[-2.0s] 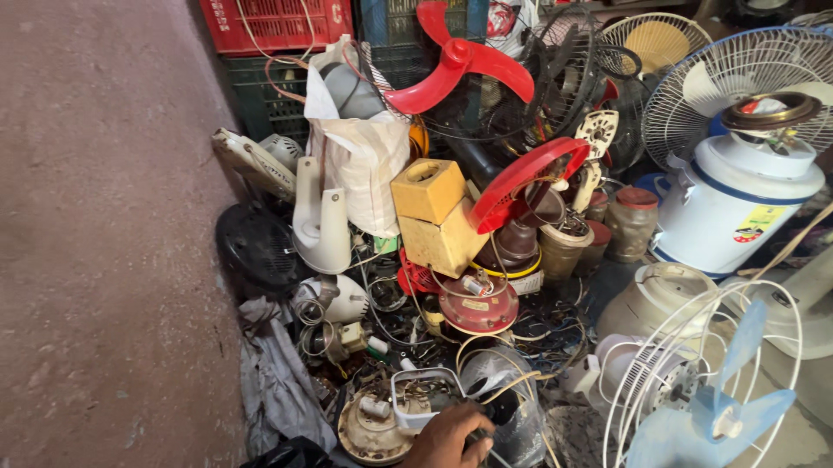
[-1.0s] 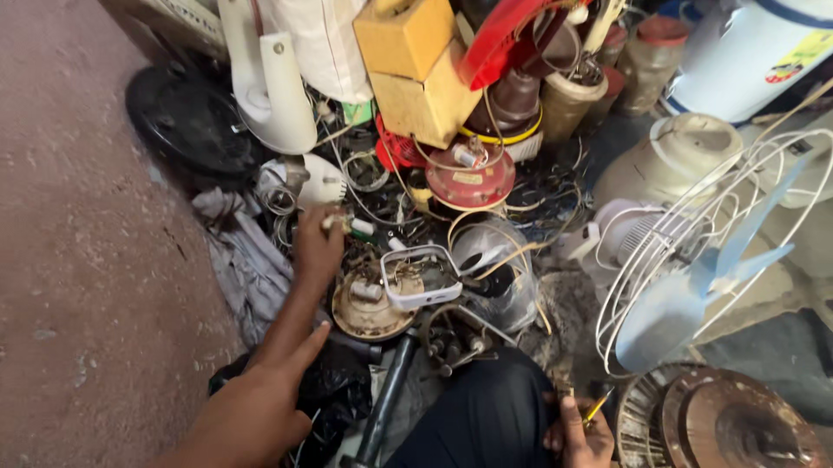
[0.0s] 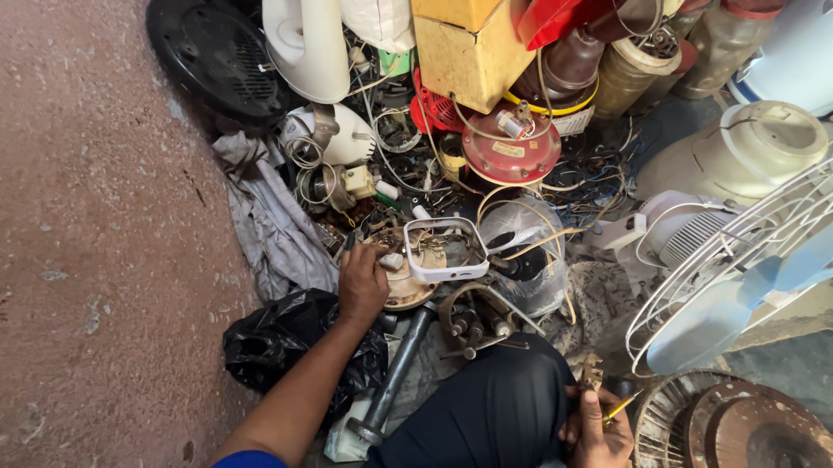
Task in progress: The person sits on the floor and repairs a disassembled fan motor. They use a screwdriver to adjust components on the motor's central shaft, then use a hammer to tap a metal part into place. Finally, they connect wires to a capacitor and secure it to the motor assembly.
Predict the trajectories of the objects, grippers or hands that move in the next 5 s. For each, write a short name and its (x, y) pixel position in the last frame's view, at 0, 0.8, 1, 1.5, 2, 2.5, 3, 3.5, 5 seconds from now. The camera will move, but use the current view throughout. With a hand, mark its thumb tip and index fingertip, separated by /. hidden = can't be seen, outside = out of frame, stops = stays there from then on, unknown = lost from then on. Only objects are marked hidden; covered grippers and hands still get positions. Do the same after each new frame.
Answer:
small yellow screwdriver: (617, 409) (615, 413) (609, 416) (595, 402) (596, 404) (597, 407) (593, 401) hidden hidden
tan plastic ring clamp: (591, 373) (587, 378) (583, 378) (576, 364) (574, 369) (575, 375) (570, 370) (584, 464) outside
beige plastic clamp with screw: hidden hidden hidden hidden (412, 197) (434, 190) (457, 194) (497, 202) (658, 432)
left hand: (377, 266)/(382, 251) (374, 261)/(378, 254) (371, 255)/(376, 248) (401, 223)/(401, 220) (415, 205)/(412, 195) (445, 196)/(445, 181) (452, 204)/(463, 179) (483, 214)/(500, 193) (647, 423)/(644, 421)
right hand: (593, 396)/(583, 392) (588, 400)/(582, 397) (579, 397)/(576, 396) (566, 383)/(574, 381) (564, 390)/(573, 388) (565, 392)/(572, 389) (561, 389)/(566, 386) (573, 442)/(585, 440) outside

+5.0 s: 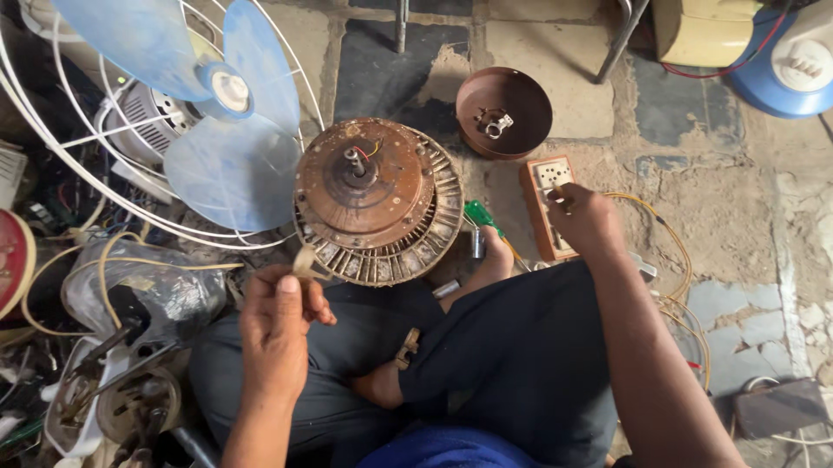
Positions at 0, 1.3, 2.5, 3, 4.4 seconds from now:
small yellow screwdriver: hidden hidden hidden (582, 200) (615, 196)
beige plastic clamp with screw: (306, 265) (307, 101) (238, 257) (242, 258) (239, 276)
white plastic ring clamp: hidden hidden (534, 273) (561, 206) (513, 232)
wooden socket board with red switch: (552, 208) (552, 208) (552, 208) (552, 208) (605, 185)
left hand: (287, 280)/(295, 273) (325, 149)/(297, 137) (243, 281)/(224, 283) (246, 281)/(226, 282) (228, 289)/(223, 281)
right hand: (551, 201)/(557, 191) (614, 241)/(617, 230) (548, 274)/(535, 261) (573, 201)/(580, 186) (578, 209)/(633, 204)

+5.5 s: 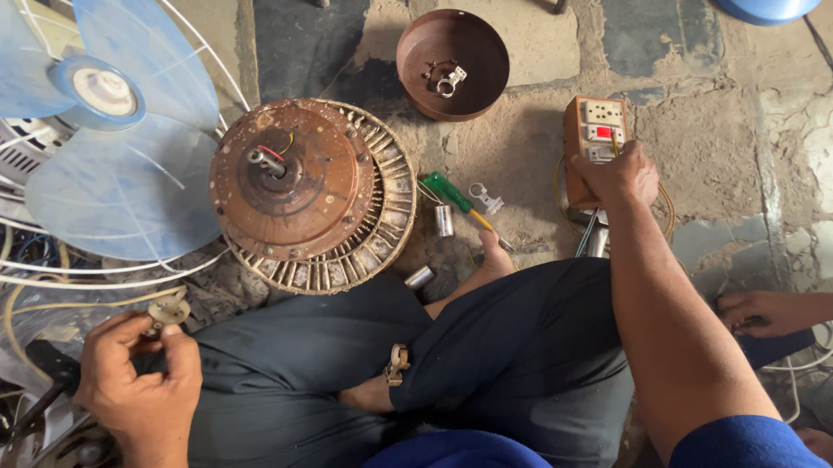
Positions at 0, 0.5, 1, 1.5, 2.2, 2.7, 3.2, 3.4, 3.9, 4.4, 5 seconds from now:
small yellow screwdriver: (614, 143) (531, 121) (424, 201) (424, 189) (521, 250) (471, 365) hidden hidden hidden (507, 176) (495, 118)
tan plastic ring clamp: (397, 365) (397, 365) (397, 365) (397, 365) (397, 365) (462, 365) (428, 390) (425, 395) (425, 400) (411, 407) (411, 407)
beige plastic clamp with screw: (167, 311) (150, 279) (184, 238) (174, 216) (388, 295) (400, 294) (411, 293) (412, 299) (416, 298) (409, 289) (405, 288)
brown bowl-shaped fan canopy: (453, 65) (453, 65) (453, 65) (453, 65) (453, 65) (453, 65) (453, 65) (453, 65) (453, 65) (453, 65) (441, 80)
brown ceiling fan motor: (297, 183) (297, 183) (280, 187) (280, 163) (286, 185) stops
left hand: (168, 327)/(148, 331) (180, 281)/(172, 272) (202, 244)/(198, 241) (198, 225)/(193, 227) (380, 303)/(371, 296) (380, 312)/(373, 299) (406, 299)/(391, 285) (398, 298)/(396, 292) (399, 294)/(405, 284) (412, 287)/(402, 284) (414, 283)/(402, 280)
right hand: (573, 164)/(626, 152) (522, 133)/(526, 127) (401, 210)/(398, 193) (402, 197)/(395, 183) (492, 269)/(490, 254) (459, 402)/(460, 366) (436, 418)/(432, 381) (435, 423)/(428, 383) (439, 432)/(429, 391) (487, 193)/(484, 184) (476, 117)/(477, 121)

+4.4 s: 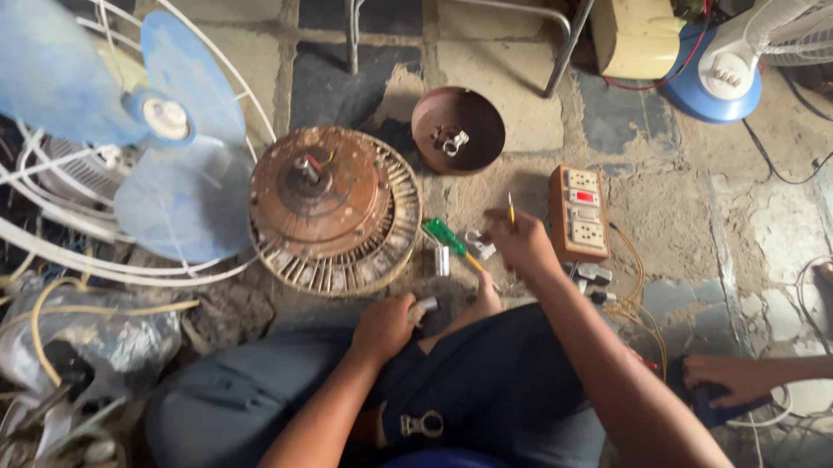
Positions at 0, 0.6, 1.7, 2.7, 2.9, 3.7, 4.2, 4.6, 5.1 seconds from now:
small yellow screwdriver: (512, 214) (499, 168) (512, 170) (683, 218) (650, 313) hidden hidden hidden hidden
tan plastic ring clamp: (422, 425) (422, 425) (422, 425) (422, 425) (422, 425) (471, 461) (464, 400) (461, 362) (457, 326)
beige plastic clamp with screw: (416, 313) (413, 312) (417, 310) (408, 312) (410, 312) (401, 349) (405, 399) (409, 448) (368, 412)
brown bowl-shaped fan canopy: (458, 130) (454, 131) (464, 125) (466, 146) stops
left hand: (419, 311)/(409, 308) (421, 307)/(410, 305) (422, 306)/(415, 303) (402, 309)/(413, 292) (402, 312)/(417, 288) (393, 360)/(388, 357) (425, 369)/(420, 367) (397, 436)/(405, 403) (370, 411)/(384, 383)
right hand: (493, 227)/(490, 220) (482, 165)/(482, 169) (491, 168)/(493, 168) (657, 217)/(656, 215) (644, 314)/(638, 308) outside/(481, 457) (725, 372)/(731, 349) (534, 279)/(536, 257) (474, 311)/(472, 298)

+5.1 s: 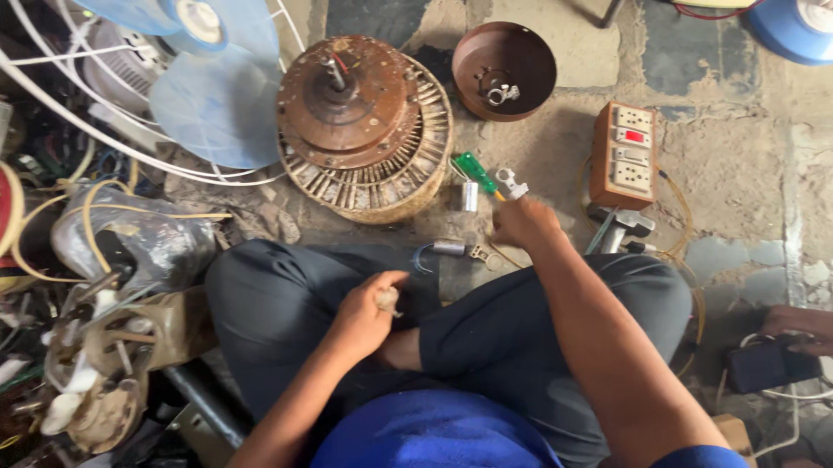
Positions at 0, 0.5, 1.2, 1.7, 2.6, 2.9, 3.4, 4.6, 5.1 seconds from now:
small yellow screwdriver: hidden (523, 170) (715, 141) hidden hidden hidden hidden hidden hidden
beige plastic clamp with screw: (387, 299) (394, 298) (408, 284) (410, 283) (417, 294) (416, 295) (403, 294) (423, 318) (345, 329)
white plastic ring clamp: (512, 183) (507, 177) (670, 140) (688, 195) (715, 280) stops
wooden socket board with red switch: (625, 155) (625, 155) (625, 155) (625, 155) (625, 155) (625, 155) (625, 155) (617, 136) (630, 150)
metal-handled hammer: (621, 234) (621, 234) (621, 234) (621, 234) (621, 234) (607, 251) (653, 219) (707, 234) (707, 234)
green-handled screwdriver: (483, 179) (483, 179) (483, 179) (483, 179) (483, 179) (483, 179) (483, 179) (483, 179) (560, 164)
left hand: (388, 299)/(404, 275) (383, 303)/(404, 279) (396, 284)/(415, 262) (402, 285)/(420, 259) (413, 291)/(428, 273) (412, 297)/(425, 279) (396, 295)/(414, 268) (432, 313)/(445, 310) (372, 316)/(387, 311)
right hand: (502, 231)/(502, 219) (518, 192)/(524, 166) (694, 126)/(682, 133) (764, 177)/(760, 189) (606, 333)/(620, 316) (589, 316)/(610, 303) (665, 271)/(686, 245) (617, 178)/(626, 168) (571, 203)/(578, 194)

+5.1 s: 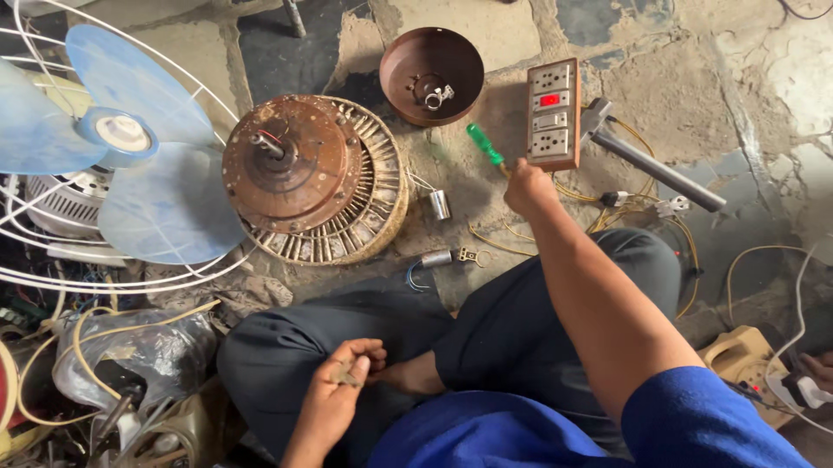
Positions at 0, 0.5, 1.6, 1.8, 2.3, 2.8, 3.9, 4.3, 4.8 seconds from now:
small yellow screwdriver: hidden hidden hidden hidden (423, 229) (395, 251) hidden hidden hidden
beige plastic clamp with screw: (344, 376) (296, 398) (294, 352) (304, 326) (336, 274) (339, 289) (246, 149) (266, 154) (278, 149)
green-handled screwdriver: (492, 152) (505, 171) stops
silver capacitor with white wires: (440, 204) (438, 199) (512, 203) (512, 203) (512, 203) (512, 203) (512, 203) (512, 203) hidden
left hand: (364, 355)/(377, 345) (284, 369)/(290, 352) (300, 334)/(284, 322) (318, 323)/(290, 310) (354, 286)/(328, 270) (355, 314)/(329, 287) (240, 158)/(223, 128) (263, 144)/(257, 129) (270, 140)/(257, 128)
right hand: (515, 182)/(519, 172) (446, 200)/(462, 183) (455, 206)/(452, 200) (445, 199)/(451, 193) (386, 264)/(393, 258) (357, 294)/(363, 283) (324, 218)/(328, 200) (295, 185)/(292, 162) (292, 167)/(285, 143)

